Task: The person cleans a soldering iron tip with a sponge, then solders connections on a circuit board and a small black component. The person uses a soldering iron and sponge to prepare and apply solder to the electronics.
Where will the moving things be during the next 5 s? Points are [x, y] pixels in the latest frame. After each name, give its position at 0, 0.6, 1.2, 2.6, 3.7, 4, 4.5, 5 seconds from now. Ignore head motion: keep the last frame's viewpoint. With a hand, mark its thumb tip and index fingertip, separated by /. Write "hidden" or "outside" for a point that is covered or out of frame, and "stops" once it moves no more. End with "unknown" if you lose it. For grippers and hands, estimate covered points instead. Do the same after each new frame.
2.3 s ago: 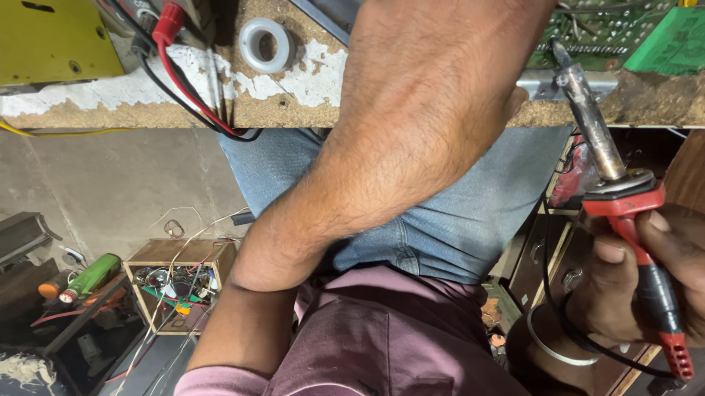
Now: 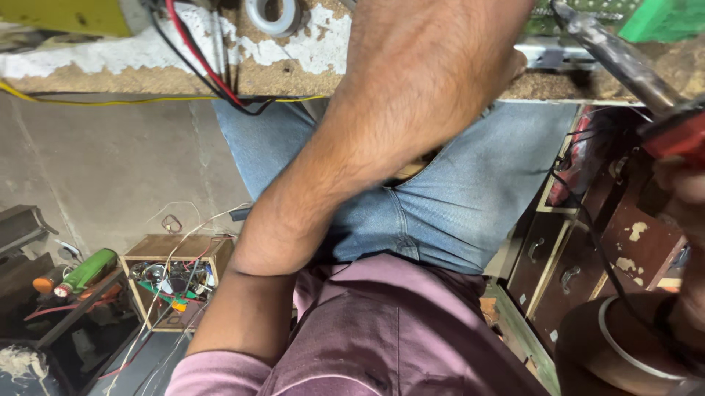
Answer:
red and black soldering iron: [677, 129] outside outside outside outside outside outside outside
maroon sandpaper strip with green back: [665, 20] [665, 20] [665, 20] [665, 20] [665, 20] [665, 20] outside outside
right hand: [662, 212]/[658, 187] outside outside outside outside outside outside outside

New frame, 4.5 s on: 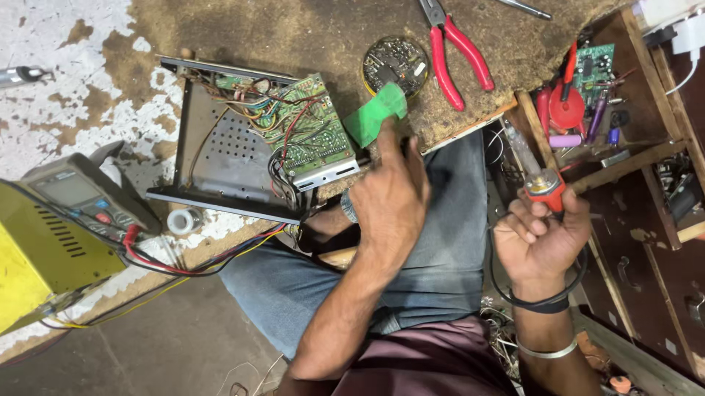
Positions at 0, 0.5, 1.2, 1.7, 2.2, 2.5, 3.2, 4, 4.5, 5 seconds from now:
red and black soldering iron: [546, 190] [567, 190] [568, 186] [576, 188] [470, 202] [440, 214] [432, 223] [555, 237] [462, 226] [427, 216]
maroon sandpaper strip with green back: [376, 114] [385, 109] [379, 124] [400, 159] [391, 170] [389, 175] [383, 184] [359, 263] [384, 177] [380, 181]
left hand: [418, 144]/[379, 114] [423, 129]/[372, 102] [412, 169]/[353, 136] [388, 185]/[387, 174] [379, 197]/[389, 209] [389, 198]/[403, 209] [384, 209]/[399, 213] [357, 280]/[374, 284] [381, 200]/[397, 214] [380, 206]/[400, 219]
right hand: [575, 193]/[549, 200] [595, 198]/[559, 194] [597, 193]/[565, 198] [604, 207]/[580, 197] [484, 223]/[501, 216] [447, 229]/[462, 226] [429, 241]/[446, 230] [563, 255]/[554, 240] [462, 244]/[482, 230] [424, 236]/[436, 223]

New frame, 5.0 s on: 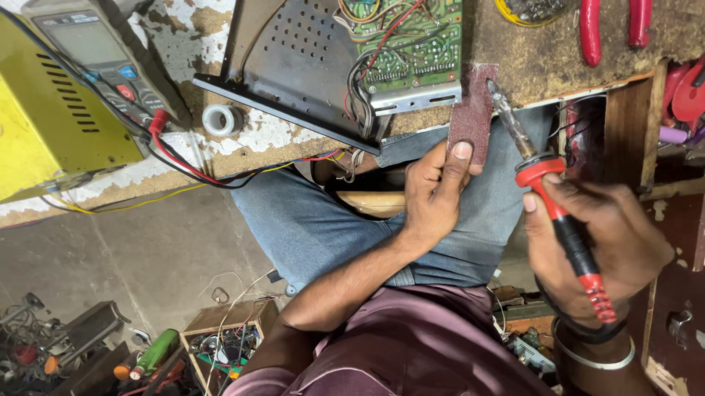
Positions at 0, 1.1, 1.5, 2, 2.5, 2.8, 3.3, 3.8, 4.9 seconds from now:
red and black soldering iron: [541, 173] [634, 185] [568, 167] [537, 173] [612, 165] [652, 166] [570, 165] [546, 175] [552, 158]
maroon sandpaper strip with green back: [471, 117] [482, 132] [481, 109] [474, 112] [446, 186] [470, 149] [476, 108] [465, 129] [475, 108]
left hand: [462, 148]/[475, 169] [470, 162]/[478, 172] [467, 137]/[475, 162] [463, 139]/[477, 156] [441, 198]/[452, 219] [458, 175]/[464, 190] [468, 132]/[477, 152] [457, 149]/[471, 170] [466, 138]/[472, 157]
right hand: [525, 196]/[553, 183] [680, 186]/[647, 182] [577, 193]/[599, 179] [522, 195]/[549, 184] [631, 177]/[628, 166] outside/[665, 163] [568, 193]/[595, 174] [533, 192]/[563, 172] [539, 184]/[568, 169]

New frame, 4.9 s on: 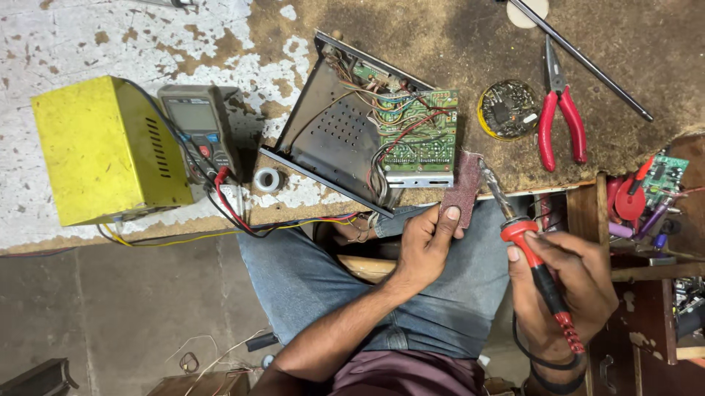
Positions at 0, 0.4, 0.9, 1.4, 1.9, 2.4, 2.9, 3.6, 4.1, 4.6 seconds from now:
red and black soldering iron: [519, 230] [521, 224] [555, 252] [543, 240] [525, 219] [557, 231] [538, 231] [528, 221] [512, 227] [516, 226]
maroon sandpaper strip with green back: [463, 189] [481, 240] [464, 219] [475, 186] [471, 186] [471, 212] [471, 178] [469, 176] [462, 179] [463, 178]
left hand: [455, 210]/[460, 226] [465, 254]/[465, 276] [457, 231]/[465, 241] [465, 208]/[471, 231] [463, 215]/[468, 236] [459, 235]/[465, 244] [465, 203]/[470, 218] [464, 202]/[469, 214] [459, 208]/[464, 219] [459, 206]/[464, 216]
right hand: [511, 249]/[531, 238] [511, 239]/[534, 230] [549, 273]/[576, 265] [538, 259]/[560, 250] [511, 231]/[533, 224] [553, 260]/[577, 249] [535, 254]/[554, 243] [522, 239]/[543, 233] [508, 247]/[526, 241] [511, 241]/[533, 234]

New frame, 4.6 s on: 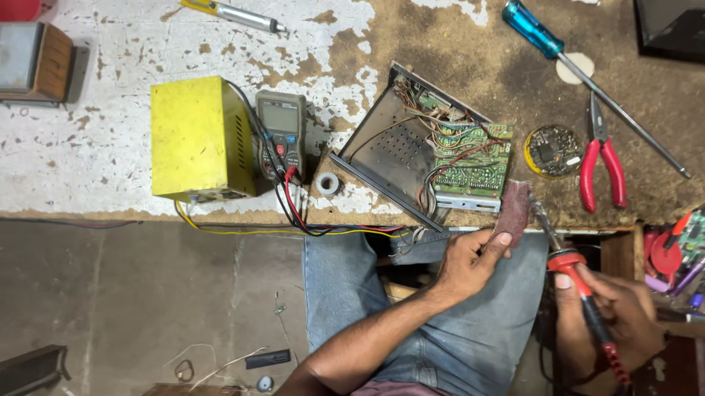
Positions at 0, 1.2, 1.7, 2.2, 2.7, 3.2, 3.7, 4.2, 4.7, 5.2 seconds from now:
red and black soldering iron: [565, 262] [571, 272] [633, 301] [661, 247] [657, 200] [592, 272] [554, 265] [557, 269] [593, 277] [572, 272]
maroon sandpaper strip with green back: [512, 213] [512, 228] [526, 241] [507, 242] [507, 246] [510, 225] [508, 224] [497, 236] [464, 276] [505, 256]
left hand: [507, 237]/[509, 250] [509, 253]/[503, 275] [515, 267]/[506, 289] [503, 263]/[498, 288] [504, 271]/[499, 294] [508, 249]/[503, 274] [503, 246]/[499, 267] [493, 256]/[493, 274] [458, 292]/[445, 312] [501, 267]/[490, 285]
right hand: [559, 275]/[581, 271] [561, 285]/[587, 276] [666, 321]/[635, 292] [669, 262]/[682, 254] [652, 227]/[670, 211] [592, 291]/[614, 279] [544, 282]/[565, 277] [553, 284]/[576, 276] [623, 284]/[604, 274] [597, 279]/[576, 269]

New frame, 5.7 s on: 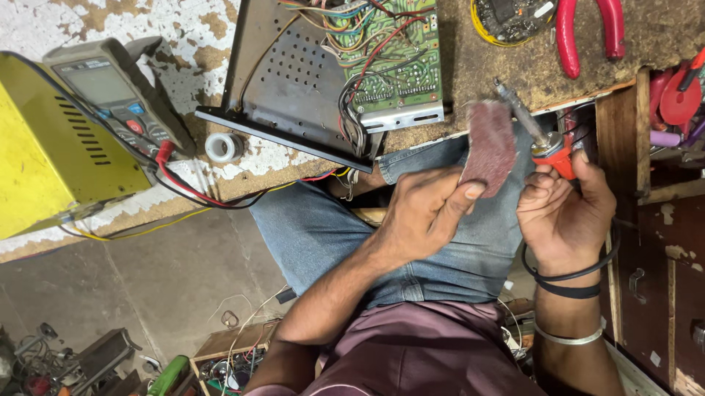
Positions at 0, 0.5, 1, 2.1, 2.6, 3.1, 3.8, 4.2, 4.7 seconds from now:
red and black soldering iron: [554, 154] [554, 151] [565, 164] [699, 155] [640, 171] [620, 163] [607, 145] [623, 140] [607, 108]
maroon sandpaper strip with green back: [489, 147] [462, 136] [466, 94] stops
left hand: [476, 186]/[474, 196] [455, 165]/[456, 196] [452, 150]/[477, 145] [422, 198]/[409, 187] [422, 199]/[414, 182] [420, 199]/[414, 186] [416, 214]/[414, 219] [432, 207]/[433, 201] [417, 191]/[418, 171]
right hand: [586, 156]/[567, 155] [585, 158]/[565, 152] [598, 161]/[569, 158] outside/[697, 125] [693, 163]/[653, 180] [666, 159]/[621, 161] [664, 158]/[617, 156] [663, 156]/[631, 156] [651, 118]/[618, 128]

